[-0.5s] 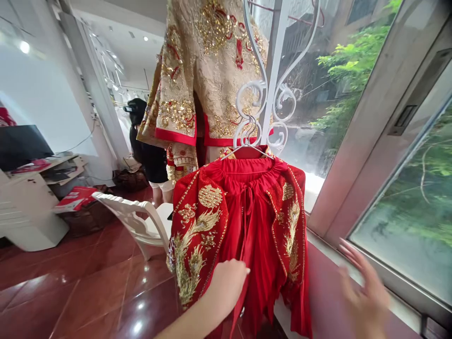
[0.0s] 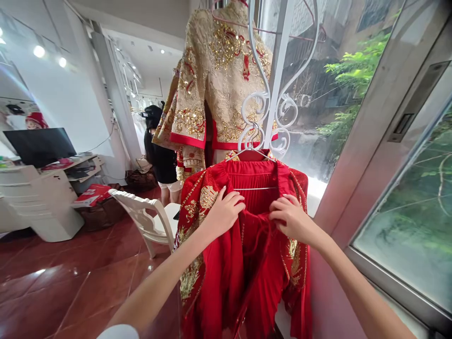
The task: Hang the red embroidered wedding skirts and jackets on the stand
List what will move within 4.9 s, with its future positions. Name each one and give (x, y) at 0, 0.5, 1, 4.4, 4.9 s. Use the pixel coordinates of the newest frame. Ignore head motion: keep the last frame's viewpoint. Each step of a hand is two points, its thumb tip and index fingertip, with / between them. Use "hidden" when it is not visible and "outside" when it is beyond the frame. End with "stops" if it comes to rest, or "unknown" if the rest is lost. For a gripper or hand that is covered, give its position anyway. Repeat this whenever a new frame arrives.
left hand: (240, 210)/(244, 209) (239, 248)/(238, 240) (239, 243)/(237, 248) (247, 189)/(247, 189) (247, 217)/(246, 224)
right hand: (274, 219)/(270, 224) (265, 288)/(265, 288) (241, 244)/(239, 253) unknown

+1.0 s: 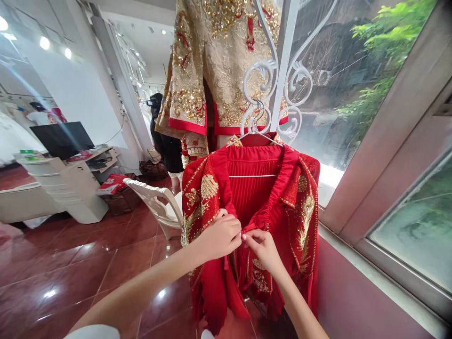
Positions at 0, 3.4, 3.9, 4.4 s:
red jacket with silver and gold embroidery: hidden (234, 199) (239, 203) (239, 207)
left hand: (241, 234)/(238, 239) (251, 177)/(251, 178) (251, 207)/(250, 214) (249, 266)/(247, 271)

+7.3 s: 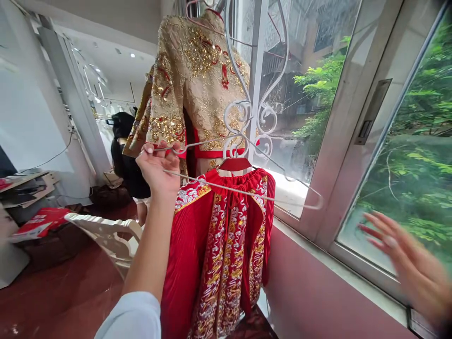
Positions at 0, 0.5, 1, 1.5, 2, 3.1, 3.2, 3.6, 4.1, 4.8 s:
white wire hanger: (237, 169) (281, 169) (314, 169) (287, 183) (285, 200) stops
red pleated skirt with silver and gold panels: (220, 245) (224, 249) (225, 248) (224, 247) (223, 240) (226, 237) (227, 234) (228, 236) (228, 236) (230, 242)
left hand: (148, 149)/(150, 152) (244, 202)/(239, 198) (230, 215)/(223, 212) (225, 278)/(231, 278) (253, 303)/(249, 315) (212, 310)/(210, 312) unknown

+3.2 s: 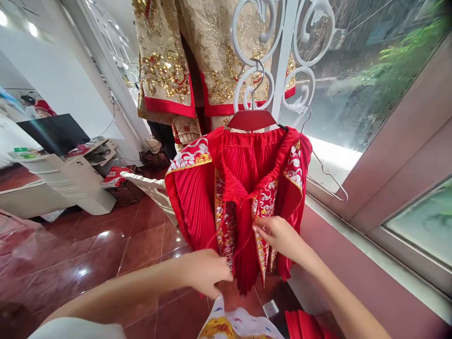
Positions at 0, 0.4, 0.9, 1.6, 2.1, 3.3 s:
red pleated skirt with silver and gold panels: (239, 202) (239, 205) (237, 206) (239, 213) (239, 208) (237, 207)
right hand: (255, 234)/(255, 238) (240, 205)/(240, 209) (239, 227)/(244, 242) (235, 211)/(236, 220) (236, 214)/(237, 221) (271, 199)/(275, 204)

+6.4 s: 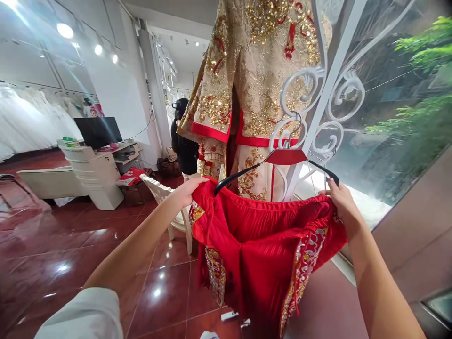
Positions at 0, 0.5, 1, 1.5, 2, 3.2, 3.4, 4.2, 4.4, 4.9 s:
red pleated skirt with silver and gold panels: (261, 250) (256, 256) (248, 266) (257, 258) (282, 259) (241, 230) (242, 233) (259, 253) (250, 240) (244, 246)
red and black hanger: (286, 156) (283, 157) (279, 157) (292, 158) (317, 160) (278, 157) (280, 157) (282, 157) (282, 156) (278, 154)
left hand: (210, 183)/(214, 181) (204, 159)/(197, 166) (233, 185)/(222, 196) (337, 190)/(324, 184) (355, 185)/(328, 193) (309, 179)/(328, 190) (313, 178)/(332, 188) (336, 191)/(326, 190) (325, 182)/(325, 179) (226, 165)/(224, 156)

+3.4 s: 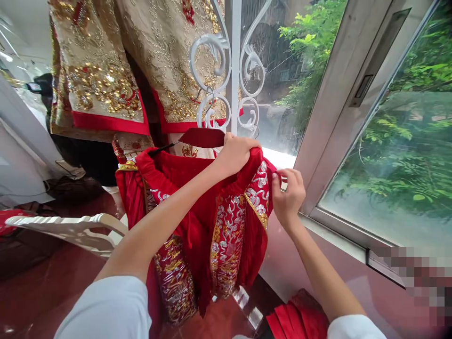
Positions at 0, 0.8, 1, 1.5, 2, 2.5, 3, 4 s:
red pleated skirt with silver and gold panels: (198, 226) (219, 235) (209, 228) (203, 237) (215, 239) (215, 234) (205, 237) (221, 225)
red and black hanger: (203, 137) (203, 137) (203, 137) (206, 138) (207, 139) (204, 138) (206, 138) (213, 136)
left hand: (244, 151)/(260, 155) (263, 157)/(256, 159) (254, 152)/(254, 150) (152, 161)/(146, 151) (142, 169)/(131, 175) (131, 134)/(120, 142) (186, 142)/(168, 146) (192, 149)/(182, 158)
right hand: (274, 175)/(269, 174) (281, 171)/(281, 169) (274, 177)/(269, 174) (244, 159)/(256, 164) (220, 140)/(224, 148) (211, 140)/(226, 143) (225, 144)/(225, 144) (255, 130)/(262, 144)

